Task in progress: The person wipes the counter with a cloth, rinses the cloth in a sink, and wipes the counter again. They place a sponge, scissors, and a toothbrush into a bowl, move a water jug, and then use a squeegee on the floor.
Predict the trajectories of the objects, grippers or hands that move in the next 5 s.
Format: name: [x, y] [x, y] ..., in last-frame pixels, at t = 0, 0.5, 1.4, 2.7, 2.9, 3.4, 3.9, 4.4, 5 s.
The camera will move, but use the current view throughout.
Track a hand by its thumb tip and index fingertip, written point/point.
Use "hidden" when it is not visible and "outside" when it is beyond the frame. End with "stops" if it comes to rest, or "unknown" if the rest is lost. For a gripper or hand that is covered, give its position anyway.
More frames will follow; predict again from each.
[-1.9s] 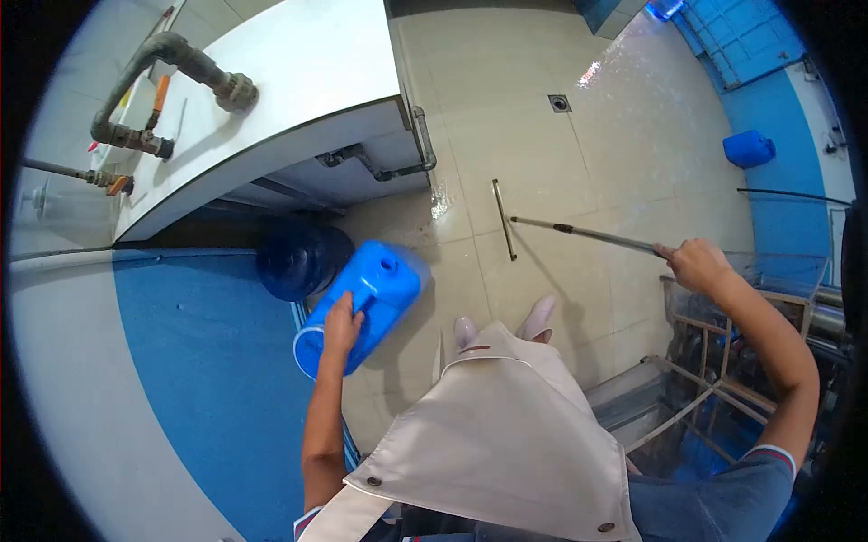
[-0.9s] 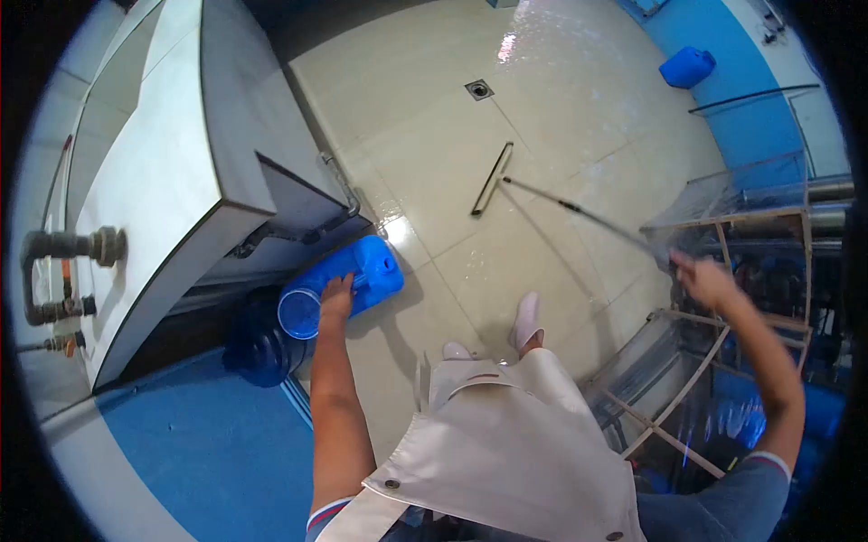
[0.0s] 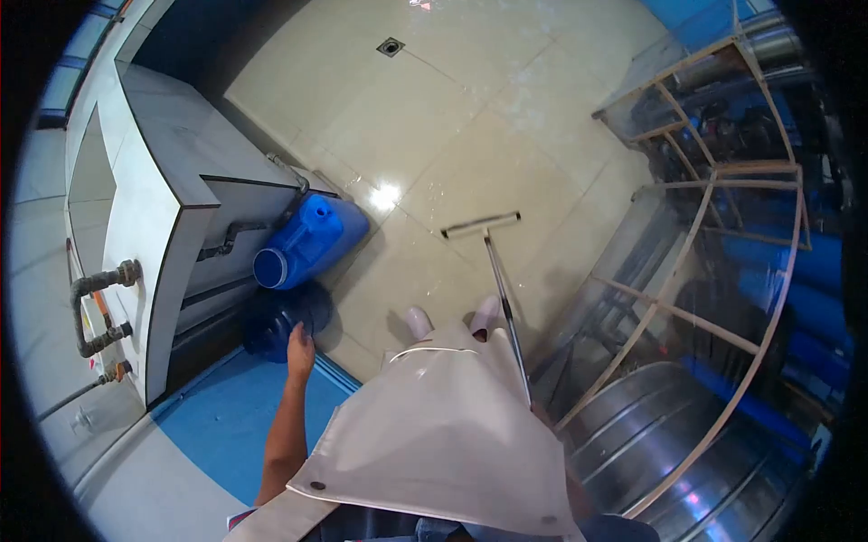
long-handled floor squeegee: [506, 306] [504, 195] [434, 265] [597, 285] [597, 226] [609, 34] [714, 206] [611, 45] [631, 61]
left hand: [309, 340]/[304, 327] [328, 367]/[322, 354] [409, 438]/[400, 431] [402, 275]/[396, 264] [401, 286]/[393, 277] [509, 185]/[499, 171] [511, 149]/[503, 142] [468, 99]/[459, 96] [461, 84]/[451, 84]
right hand: [533, 416]/[539, 398] [566, 283]/[566, 260] [492, 191]/[483, 194] [640, 382]/[642, 367] [642, 324]/[641, 311] [632, 91]/[628, 90] [753, 256]/[749, 255] [644, 97]/[641, 97] [681, 116]/[678, 116]

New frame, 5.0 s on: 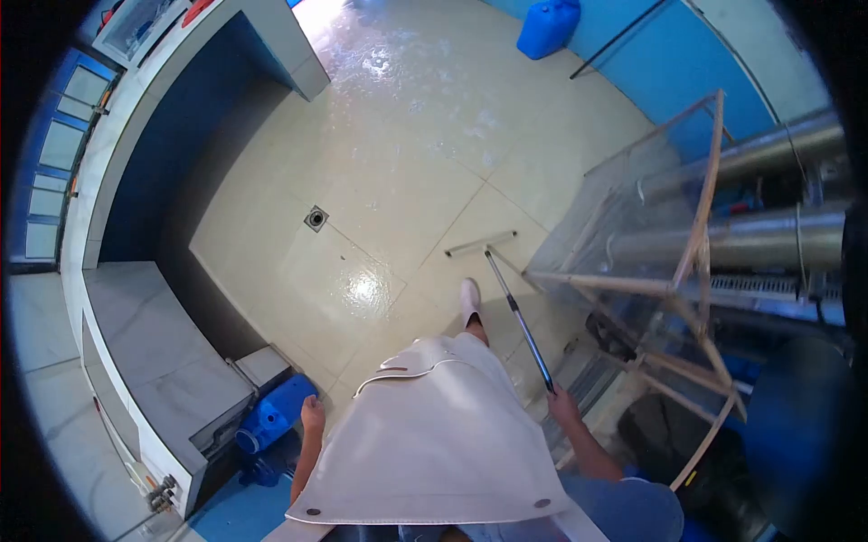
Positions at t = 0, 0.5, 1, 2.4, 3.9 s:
long-handled floor squeegee: [514, 306] [449, 98] [378, 336] [299, 276] [271, 168]
left hand: [320, 398]/[316, 391] [364, 365]/[357, 358] [374, 432]/[368, 427] [311, 326]/[305, 324] [254, 276]/[253, 274]
right hand: [549, 390]/[553, 379] [480, 139]/[482, 142] [455, 281]/[447, 285] [340, 237]/[338, 237] [314, 125]/[306, 133]

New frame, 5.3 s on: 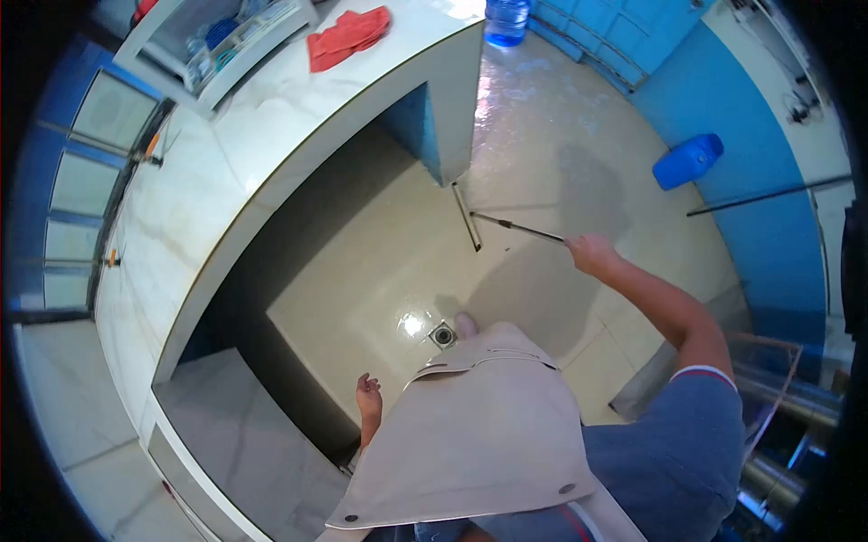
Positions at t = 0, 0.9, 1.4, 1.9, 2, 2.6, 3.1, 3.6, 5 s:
long-handled floor squeegee: [510, 225] [584, 198] [655, 381] [648, 276] [641, 232] [687, 263] [714, 317] [679, 133] [639, 56]
left hand: [373, 382]/[370, 373] [458, 308]/[454, 297] [590, 280]/[584, 273] [590, 254]/[585, 246] [588, 245]/[583, 238] [583, 233]/[578, 228] [647, 187]/[645, 182] [558, 138]/[554, 136] [564, 44]/[562, 42]
right hand: [585, 259]/[573, 248] [596, 260]/[594, 252] [664, 455]/[667, 444] [664, 348]/[664, 338] [657, 295]/[653, 288] [709, 348]/[708, 344] [711, 345]/[711, 343] [672, 146]/[672, 145] [634, 65]/[636, 66]

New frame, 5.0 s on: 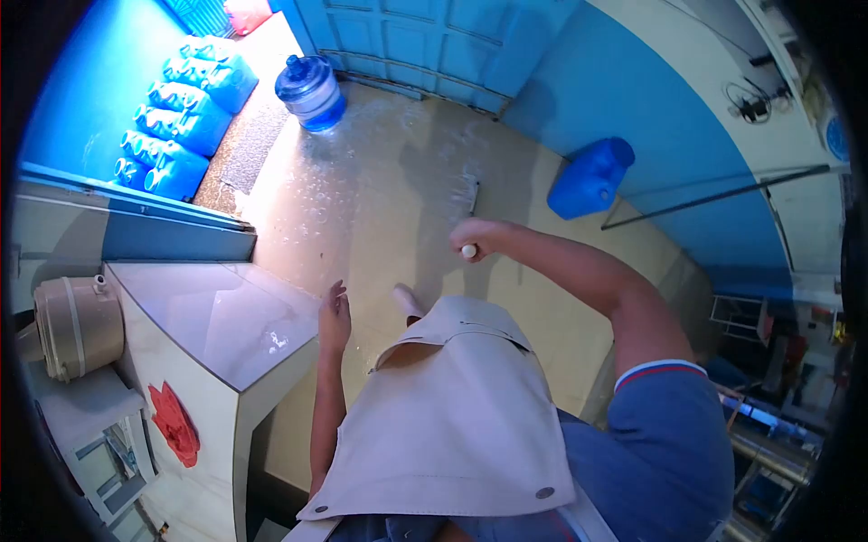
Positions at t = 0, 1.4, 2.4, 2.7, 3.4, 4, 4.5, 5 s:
long-handled floor squeegee: [472, 211] [506, 119] [352, 82] [342, 78] [323, 94] [379, 108] [250, 144] [220, 141]
left hand: [343, 296]/[341, 282] [292, 221]/[289, 212] [216, 238]/[215, 230] [212, 250]/[211, 243] [193, 220]/[194, 214] [171, 249]/[166, 238] [159, 300]/[146, 294] [158, 291]/[143, 291]
right hand: [464, 246]/[467, 243] [542, 156]/[547, 157] [387, 105]/[391, 108] [359, 109]/[361, 108] [336, 132]/[339, 129] [390, 117]/[391, 116] [231, 149]/[233, 144] [225, 132]/[228, 126]

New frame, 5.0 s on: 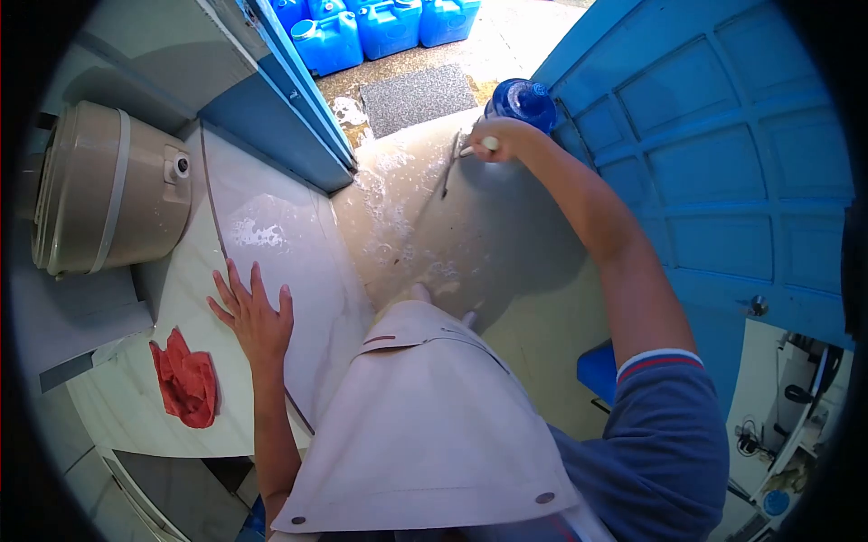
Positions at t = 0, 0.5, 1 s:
long-handled floor squeegee: [462, 152] [543, 345] [531, 358]
right hand: [477, 151]/[486, 150] [587, 437]/[588, 431] [555, 435]/[557, 423]

